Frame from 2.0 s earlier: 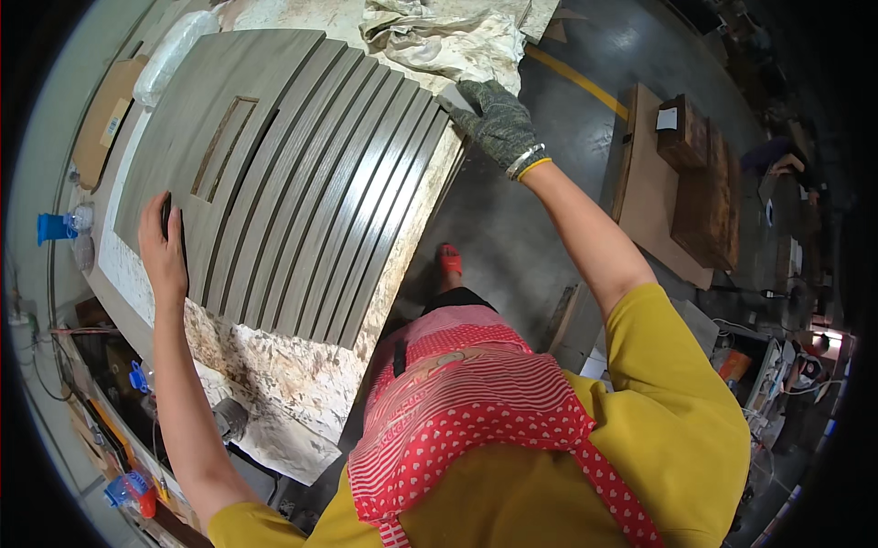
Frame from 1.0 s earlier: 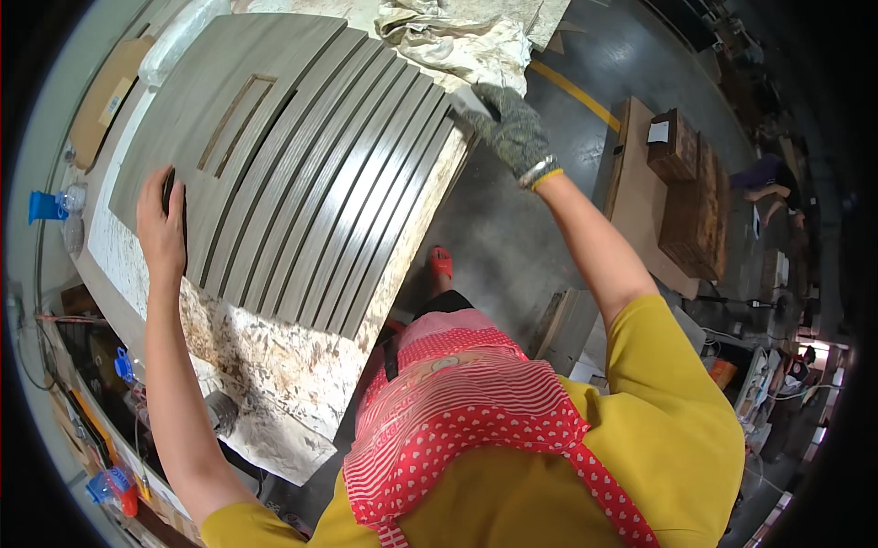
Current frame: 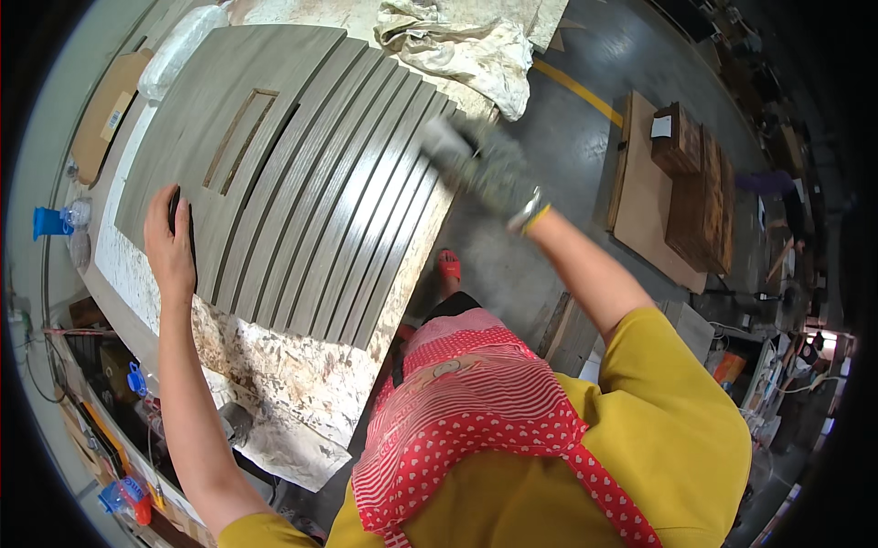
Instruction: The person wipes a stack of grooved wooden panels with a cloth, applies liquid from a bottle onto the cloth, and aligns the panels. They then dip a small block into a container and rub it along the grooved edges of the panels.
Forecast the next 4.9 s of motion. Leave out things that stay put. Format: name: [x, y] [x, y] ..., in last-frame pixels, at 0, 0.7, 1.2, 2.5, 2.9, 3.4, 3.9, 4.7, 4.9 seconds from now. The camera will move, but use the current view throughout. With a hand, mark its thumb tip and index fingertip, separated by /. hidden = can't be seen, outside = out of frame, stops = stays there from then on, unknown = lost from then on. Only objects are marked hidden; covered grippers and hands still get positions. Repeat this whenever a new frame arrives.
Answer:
small gray sanding block: [440, 138] [331, 332] [448, 84] [408, 89] [289, 355] [409, 62] [273, 331] [323, 150] [258, 325]
left hand: [179, 207]/[172, 192] [185, 193]/[174, 179] [176, 204]/[164, 187] [178, 207]/[168, 190] [183, 188]/[174, 174] [179, 203]/[170, 187] [184, 190]/[174, 175] [183, 200]/[172, 186] [185, 192]/[175, 178]
right hand: [429, 160]/[436, 135] [354, 344]/[333, 325] [444, 97]/[454, 74] [407, 104]/[417, 77] [310, 362]/[295, 333] [410, 70]/[422, 50] [302, 338]/[284, 321] [338, 174]/[323, 144] [285, 338]/[263, 314]

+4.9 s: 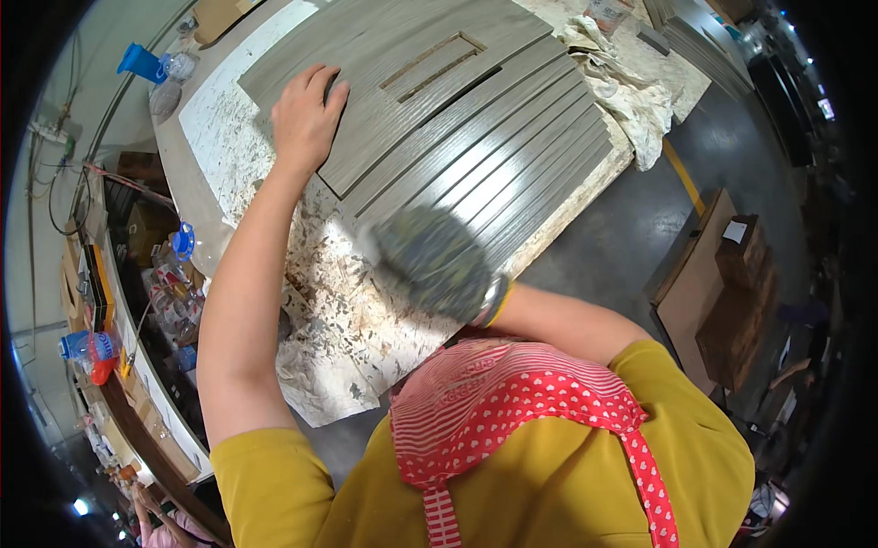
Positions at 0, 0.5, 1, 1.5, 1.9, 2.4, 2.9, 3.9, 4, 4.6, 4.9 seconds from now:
small gray sanding block: [370, 242] [579, 62] [418, 162] [578, 70] [553, 70] [557, 62] [562, 57] [544, 83] [547, 78] [531, 87] [525, 85]
left hand: [342, 86]/[332, 70] [335, 94]/[325, 77] [335, 91]/[325, 75] [306, 102]/[299, 78] stops
right hand: [394, 265]/[380, 234] [576, 65]/[587, 57] [426, 184]/[434, 162] [571, 76]/[580, 64] [555, 86]/[563, 63] [563, 75]/[570, 54] [568, 63]/[580, 48] [550, 94]/[561, 73] [550, 97]/[560, 74] [539, 105]/[548, 80] [532, 107]/[543, 78]

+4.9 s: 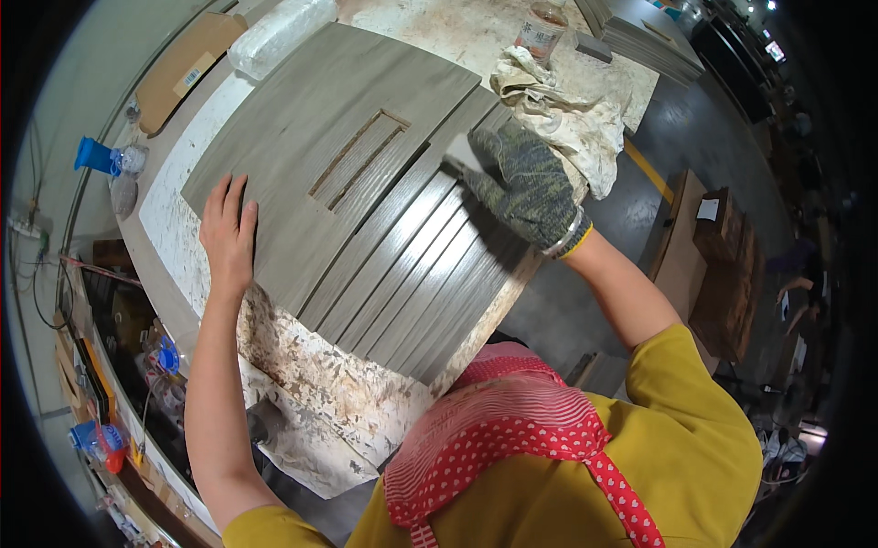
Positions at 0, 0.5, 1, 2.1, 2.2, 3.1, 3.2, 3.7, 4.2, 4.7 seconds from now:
small gray sanding block: [461, 153] [451, 182] [440, 174] [406, 203] [398, 211] [351, 278] [357, 292] [324, 323] [394, 235] [294, 305]
left hand: [250, 204]/[240, 179] [252, 205]/[243, 180] [252, 202]/[243, 178] [252, 198]/[243, 174] [253, 198]/[244, 174] [260, 194]/[251, 172] stops
right hand: [472, 179]/[480, 138] [462, 204]/[467, 161] [456, 200]/[462, 156] [424, 246]/[423, 195] [415, 241]/[420, 193] [375, 295]/[370, 249] [377, 314]/[368, 267] [348, 342]/[337, 310] [408, 266]/[406, 216] [325, 324]/[300, 281]

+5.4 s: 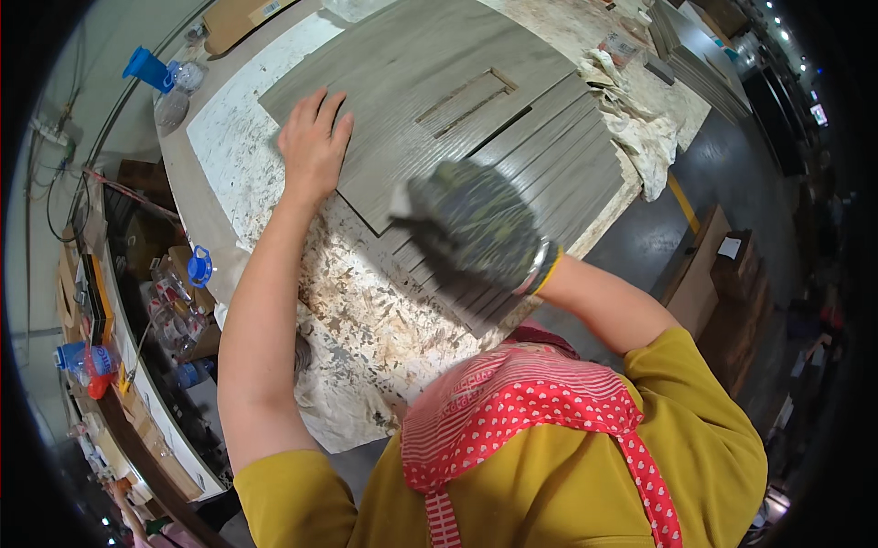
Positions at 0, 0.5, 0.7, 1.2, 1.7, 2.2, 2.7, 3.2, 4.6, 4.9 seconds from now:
small gray sanding block: [403, 201] [540, 97] [494, 121] [566, 66] [608, 90] [610, 96] [640, 138] [637, 202] [358, 372] [312, 338]
left hand: [349, 117]/[339, 95] [348, 107]/[333, 86] [348, 110]/[332, 87] [338, 113]/[324, 92] [341, 110]/[327, 87] [338, 109]/[325, 89] [334, 103]/[322, 85] [327, 102]/[318, 85] [267, 360]/[259, 362] [238, 346]/[241, 352]
right hand: [426, 233]/[417, 181] [544, 113]/[550, 88] [511, 148]/[514, 121] [568, 77]/[579, 61] [611, 97]/[617, 86] [603, 107]/[614, 96] [641, 149]/[647, 137] [637, 213]/[641, 202] [376, 358]/[362, 380] [326, 340]/[308, 315]

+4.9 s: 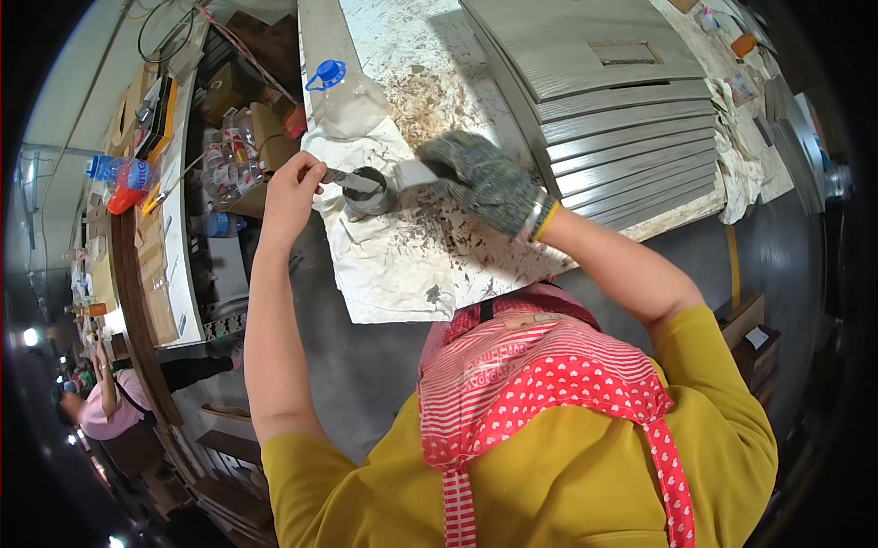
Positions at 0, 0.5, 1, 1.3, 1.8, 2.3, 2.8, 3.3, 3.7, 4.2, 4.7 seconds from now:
small gray sanding block: [417, 174] [369, 182] [400, 171] [368, 161] [375, 179] [604, 261] [594, 259] [583, 250] [577, 249] [599, 233] [618, 235]
left hand: [321, 166]/[320, 175] [318, 164]/[319, 173] [318, 169]/[320, 180] [334, 167]/[327, 174] [334, 168]/[327, 174] [417, 111]/[412, 75] [584, 52]/[581, 30] [575, 52]/[568, 29] stops
right hand: [431, 180]/[425, 151] [390, 185]/[368, 175] [411, 149]/[403, 166] [378, 161]/[383, 165] [390, 185]/[386, 180] [612, 281]/[603, 249] [586, 280]/[606, 252] [576, 274]/[591, 242] [574, 273]/[590, 245] [596, 258]/[614, 234] [610, 256]/[628, 231]

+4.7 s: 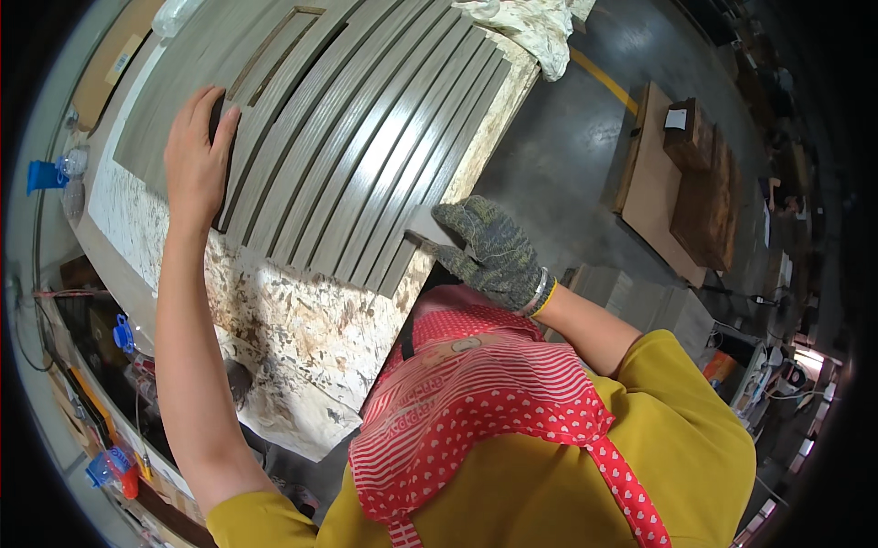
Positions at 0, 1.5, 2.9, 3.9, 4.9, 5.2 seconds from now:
small gray sanding block: [431, 229] [469, 157] [483, 141] [491, 106] [490, 96] [500, 90]
left hand: [232, 108]/[218, 88] [234, 65]/[221, 48] [236, 68]/[221, 49] unknown
right hand: [439, 256]/[438, 213] [474, 175]/[480, 142] [493, 156]/[494, 120] [500, 129]/[503, 98] [503, 116]/[504, 88] [509, 108]/[513, 80]

